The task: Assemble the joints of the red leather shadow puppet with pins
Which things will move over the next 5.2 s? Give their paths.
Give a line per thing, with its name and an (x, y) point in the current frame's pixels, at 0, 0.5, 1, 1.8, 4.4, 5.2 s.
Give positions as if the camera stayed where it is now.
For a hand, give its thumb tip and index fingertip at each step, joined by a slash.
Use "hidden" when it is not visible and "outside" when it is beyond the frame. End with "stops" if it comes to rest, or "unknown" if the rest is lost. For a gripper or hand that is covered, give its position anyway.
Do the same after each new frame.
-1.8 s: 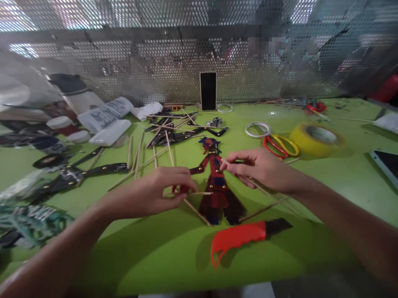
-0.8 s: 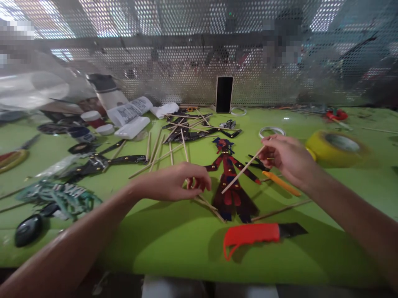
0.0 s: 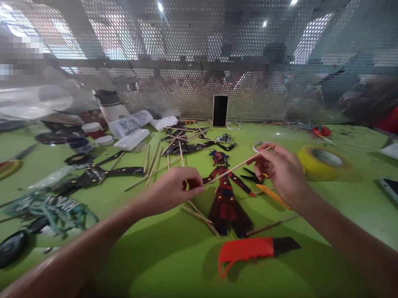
wooden stick: (231, 170) (222, 164) (220, 170) (218, 168) (197, 153) (198, 150)
left hand: (204, 188)/(200, 193) (192, 171)/(195, 169) (194, 177)/(198, 176) (189, 169)/(196, 172) (202, 158)/(204, 161) (199, 157)/(198, 164)
right hand: (258, 152)/(263, 152) (251, 157)/(254, 160) (241, 164)/(243, 168) (239, 167)/(243, 176) (55, 157)/(64, 151) (49, 153)/(59, 149)

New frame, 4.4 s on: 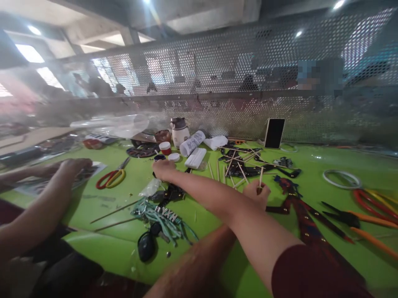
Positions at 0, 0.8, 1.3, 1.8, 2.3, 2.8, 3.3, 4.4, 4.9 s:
wooden stick: (261, 180) (262, 177) (261, 173) (272, 178) (286, 184) (309, 204) (336, 229) (377, 278) (369, 271)
left hand: (269, 186)/(269, 189) (264, 185)/(262, 191) (279, 197)/(247, 187) unknown
right hand: (149, 173)/(152, 168) (147, 170)/(150, 167) (151, 160)/(150, 161) (340, 235)/(324, 227) outside/(373, 236) (355, 230)/(347, 224) (394, 254)/outside outside (389, 271)/outside

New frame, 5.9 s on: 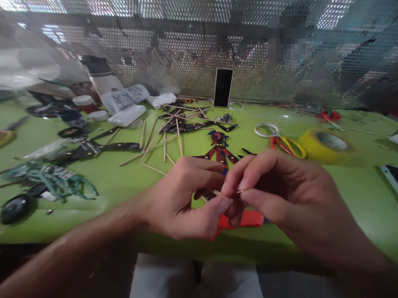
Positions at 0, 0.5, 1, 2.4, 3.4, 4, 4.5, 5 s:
wooden stick: (218, 194) (220, 197) hidden (218, 170) (220, 155) (221, 165) (208, 164) (198, 226)
left hand: (229, 202)/(226, 223) (228, 199)/(220, 218) (230, 201)/(225, 210) (232, 179)/(233, 166) (217, 156)/(224, 153) (223, 144)/(213, 143) unknown
right hand: (237, 193)/(251, 195) (233, 193)/(245, 197) (235, 197)/(242, 201) (243, 179)/(250, 186) (253, 170)/(256, 176) (252, 181)/(253, 190) (271, 165)/(282, 166) (230, 215)/(236, 217)

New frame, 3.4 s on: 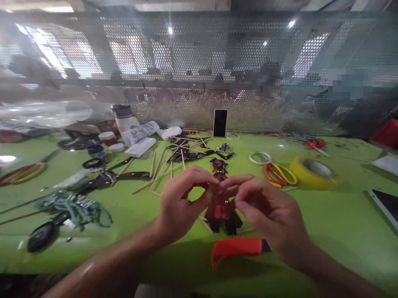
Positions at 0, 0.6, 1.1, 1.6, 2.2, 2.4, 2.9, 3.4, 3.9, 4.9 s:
wooden stick: (215, 188) (216, 194) (206, 194) (199, 243) outside outside outside outside hidden hidden
left hand: (213, 187)/(217, 186) (217, 178)/(210, 177) unknown
right hand: (237, 199)/(236, 204) (238, 207)/(237, 214) (249, 195)/(255, 196) (222, 234)/(225, 235) outside outside outside outside outside (235, 176)/(235, 176)

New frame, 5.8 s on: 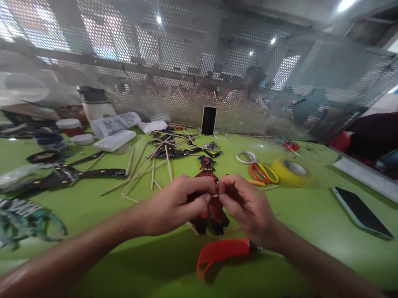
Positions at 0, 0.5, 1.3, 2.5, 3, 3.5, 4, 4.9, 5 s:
wooden stick: (213, 196) (216, 199) (217, 202) (154, 201) (183, 200) (213, 199) (215, 196) (204, 201) (203, 201)
left hand: (209, 200)/(213, 213) (216, 202)/(213, 215) (217, 204)/(215, 220) (208, 192)/(210, 202) (207, 196)/(208, 211) (214, 202)/(213, 218) (218, 198)/(217, 213) (213, 205)/(215, 216) (217, 208)/(212, 220)

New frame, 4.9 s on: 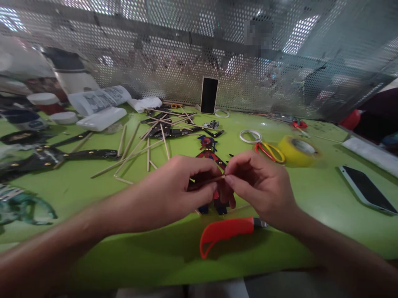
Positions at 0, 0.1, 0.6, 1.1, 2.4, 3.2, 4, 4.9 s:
wooden stick: (208, 182) (206, 181) (206, 182) (216, 180) (237, 186) (249, 191) (251, 195) (254, 213)
left hand: (218, 186)/(220, 198) (222, 190)/(217, 202) (216, 198)/(221, 206) (219, 185)/(215, 210) (233, 199)/(254, 207) (233, 199)/(265, 211) (232, 204)/(260, 216) (151, 280)/(168, 249)
right hand: (223, 178)/(228, 177) (224, 177)/(227, 177) (221, 181)/(222, 182) (221, 179)/(220, 180) (249, 194)/(254, 208) (252, 195)/(259, 209) (265, 195)/(271, 218) (275, 173)/(286, 176)

